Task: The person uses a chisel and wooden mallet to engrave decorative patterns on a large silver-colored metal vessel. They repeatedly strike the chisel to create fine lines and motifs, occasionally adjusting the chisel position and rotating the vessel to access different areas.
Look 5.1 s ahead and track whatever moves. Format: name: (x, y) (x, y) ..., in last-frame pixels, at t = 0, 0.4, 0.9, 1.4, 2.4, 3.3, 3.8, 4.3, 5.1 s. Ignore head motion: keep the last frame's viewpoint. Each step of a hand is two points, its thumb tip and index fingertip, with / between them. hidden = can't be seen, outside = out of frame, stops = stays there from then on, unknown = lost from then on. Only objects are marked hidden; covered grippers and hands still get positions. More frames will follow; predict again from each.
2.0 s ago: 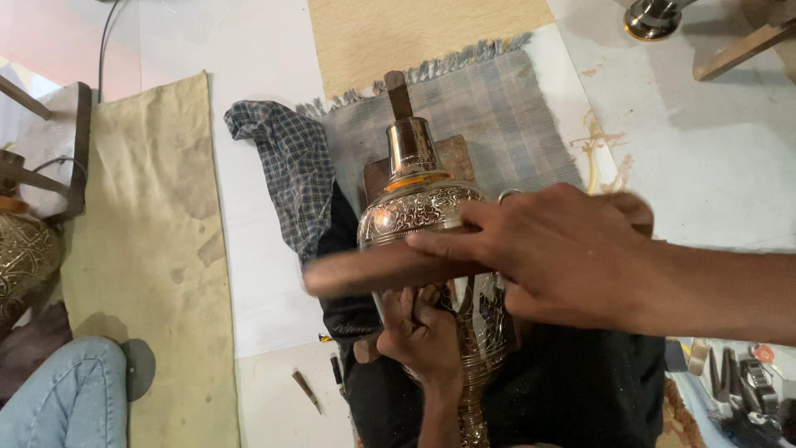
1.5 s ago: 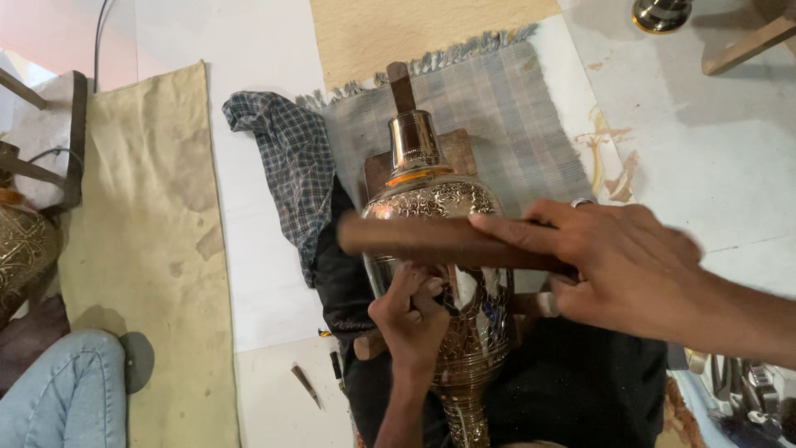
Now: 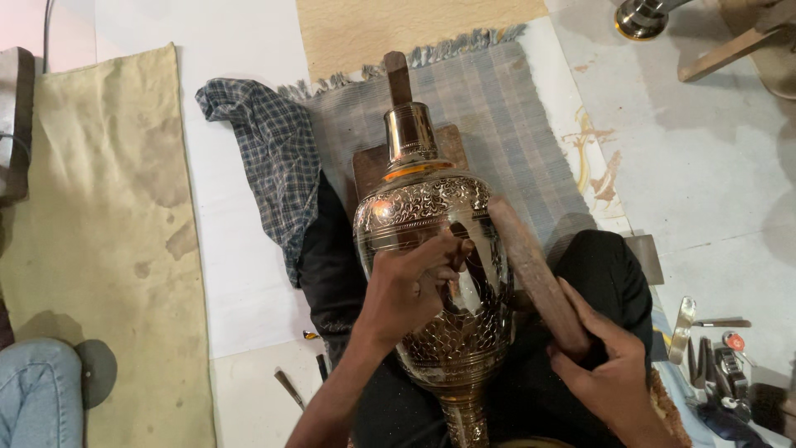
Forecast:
flat wooden mallet stick: (555, 305) (572, 251) (502, 239) (487, 247) (551, 286) (565, 317) (534, 255) (489, 249) (496, 263)
small metal chisel: (458, 253) (457, 257) (433, 278) hidden hidden (438, 271) (430, 285) (415, 291) (444, 286)
left hand: (432, 261)/(459, 239) (429, 265)/(458, 255) (423, 282)/(431, 248) (420, 300)/(411, 273) (441, 291)/(469, 275) (436, 278)/(442, 263) (422, 281)/(433, 269) (420, 296)/(415, 280) (421, 307)/(417, 287)
right hand: (554, 351)/(566, 287) (588, 302)/(588, 229) (555, 279)/(500, 196) (552, 278)/(438, 234) (576, 321)/(578, 254) (561, 357)/(580, 299) (596, 289)/(539, 216) (551, 280)/(453, 223) (538, 297)/(425, 255)

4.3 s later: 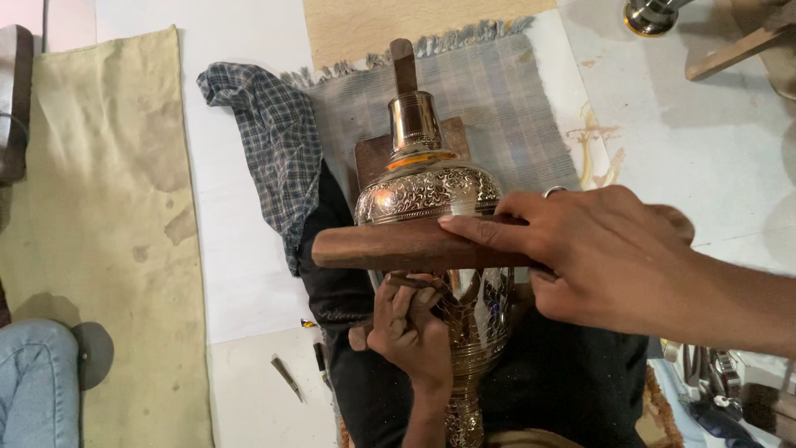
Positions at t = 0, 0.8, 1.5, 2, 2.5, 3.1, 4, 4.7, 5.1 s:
flat wooden mallet stick: (491, 240) (498, 254) (556, 253) (600, 346) (566, 323) (473, 254) (574, 346) (605, 376) (589, 366)
small metal chisel: (415, 281) (444, 277) (467, 274) (493, 302) (424, 285) (445, 279) (475, 271) (503, 303) (505, 306)
left hand: (419, 286)/(416, 271) (420, 298)/(417, 277) (435, 292)/(462, 274) (461, 306)/(507, 295) (435, 290)/(425, 270) (419, 309)/(417, 282) (450, 290)/(490, 256) (478, 286)/(522, 300) (465, 287)/(518, 295)
right hand: (553, 273)/(456, 214) (538, 289)/(427, 244) (581, 316)/(565, 237) (583, 385)/(606, 323) (557, 367)/(580, 311) (550, 293)/(445, 241) (557, 394)/(579, 345) (556, 389)/(572, 366) (553, 375)/(575, 349)

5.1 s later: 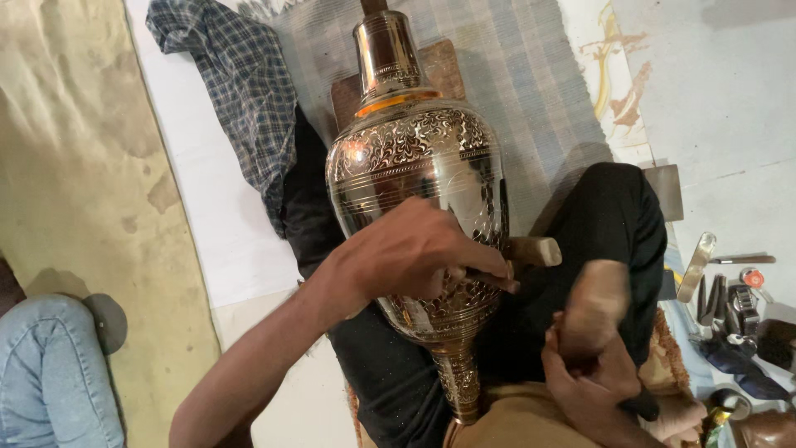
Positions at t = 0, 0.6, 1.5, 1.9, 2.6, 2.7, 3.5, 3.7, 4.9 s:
flat wooden mallet stick: (591, 326) (547, 261) (499, 231) (553, 267) (567, 302) (556, 285) (458, 261) (462, 258) (542, 309)
small metal chisel: (490, 279) (416, 249) (453, 255) (467, 257) (392, 256) (384, 273) hidden hidden (478, 260)
left hand: (446, 258)/(504, 268) (402, 256)/(408, 231) (420, 257)/(438, 246) (424, 261)/(476, 245) (407, 259)/(395, 240) (402, 273)/(386, 260) (395, 285)/(397, 271) (392, 283)/(398, 273) (448, 258)/(497, 248)
right hand: (551, 335)/(576, 308) (558, 310)/(573, 246) (572, 274)/(519, 203) (580, 320)/(593, 251) (545, 343)/(579, 295) (540, 326)/(573, 275) (507, 286)/(376, 258) (521, 286)/(402, 255) (539, 347)/(564, 300)

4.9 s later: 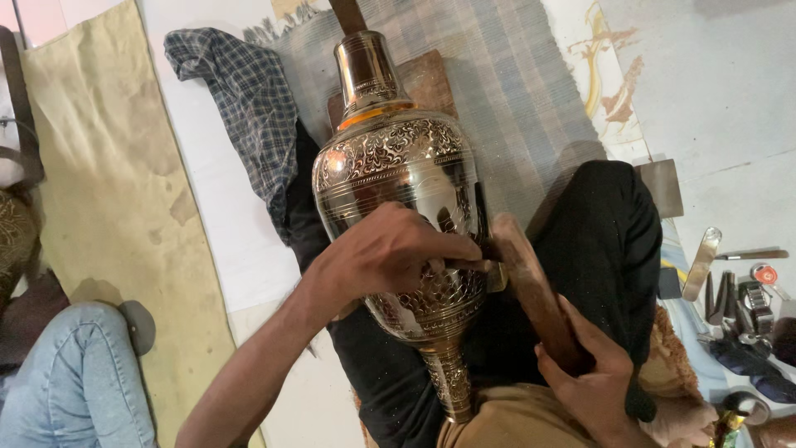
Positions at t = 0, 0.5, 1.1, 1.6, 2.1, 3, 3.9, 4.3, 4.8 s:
flat wooden mallet stick: (545, 311) (588, 297) (513, 237) (436, 231) (499, 241) (521, 303) (575, 301) (527, 250) (471, 227)
small metal chisel: (465, 264) (460, 259) (404, 256) hidden hidden (445, 266) (473, 261) (440, 243) (412, 259)
left hand: (438, 262)/(482, 251) (418, 256)/(470, 246) (385, 260)/(386, 241) (398, 267)/(401, 260) (416, 266)/(423, 253) (426, 270)/(477, 259) (424, 259)/(480, 252) (418, 261)/(450, 226) (397, 258)/(387, 242)
right hand: (542, 350)/(566, 302) (563, 325)/(602, 281) (556, 293)/(541, 220) (507, 250)/(402, 184) (558, 279)/(514, 211) (528, 341)/(545, 298) (549, 323)/(571, 290) (574, 308)/(561, 233) (555, 276)/(508, 204)

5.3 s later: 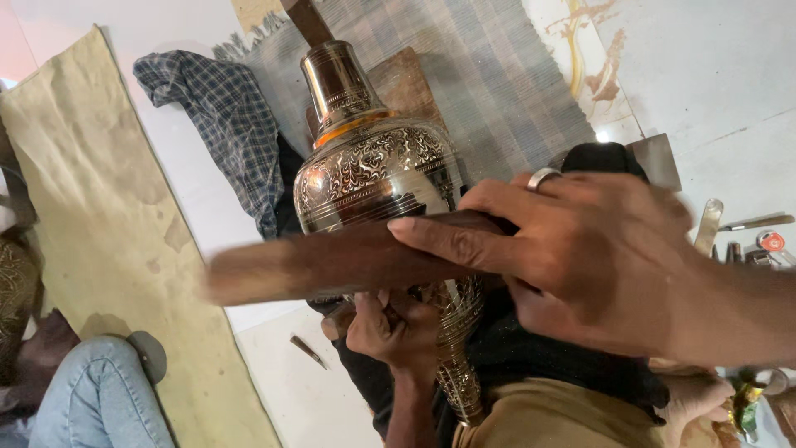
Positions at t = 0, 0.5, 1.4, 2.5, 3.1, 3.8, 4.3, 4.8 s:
flat wooden mallet stick: (435, 249) (486, 232) (520, 286) (584, 316) (507, 236) (475, 237) (501, 253) (467, 211)
small metal chisel: hidden hidden hidden (466, 268) (420, 255) hidden hidden (412, 267)
left hand: (395, 283)/(385, 262) (405, 278)/(411, 254) (411, 275)/(454, 259) (428, 258)/(481, 255) (397, 271)/(425, 238) (388, 271)/(382, 255) (400, 279)/(391, 269) (395, 282)/(406, 253)
right hand: (536, 269)/(415, 236) (557, 267)/(493, 202) (551, 340)/(550, 277) (558, 339)/(586, 298) (572, 287)/(542, 218) (555, 271)/(474, 209) (503, 261)/(418, 248) (551, 254)/(498, 175)

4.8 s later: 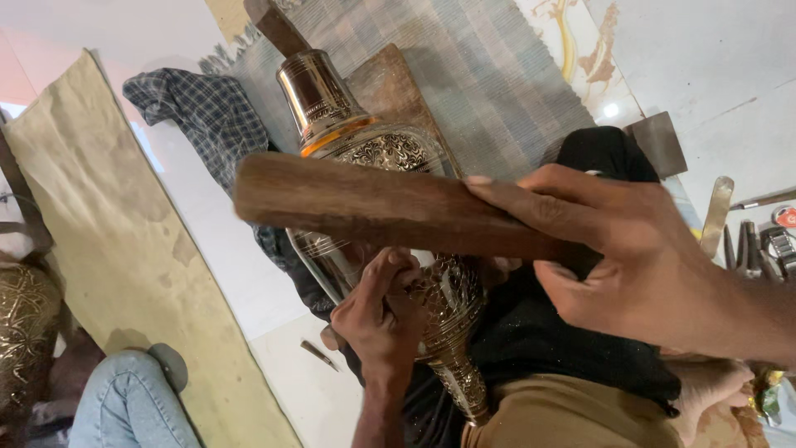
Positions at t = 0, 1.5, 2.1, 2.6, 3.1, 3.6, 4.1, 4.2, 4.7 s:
flat wooden mallet stick: (448, 215) (548, 302) (598, 295) (527, 228) (505, 220) (429, 251) (412, 247) (504, 236) (436, 227)
small metal chisel: (404, 271) (450, 261) (451, 260) (412, 247) hidden hidden hidden hidden hidden
left hand: (388, 288)/(397, 258) (419, 244)/(459, 255) (407, 244)/(456, 253) (379, 269)/(408, 232) (391, 285)/(382, 254) (379, 273)/(369, 263) (380, 272)/(382, 258) (381, 271)/(380, 261) (389, 275)/(397, 247)
right hand: (539, 253)/(474, 178) (556, 350)/(566, 290) (566, 328)/(596, 286) (590, 283)/(558, 210) (549, 251)/(439, 211) (525, 270)/(397, 218) (520, 255)/(405, 212) (531, 254)/(403, 233) (512, 248)/(410, 184)

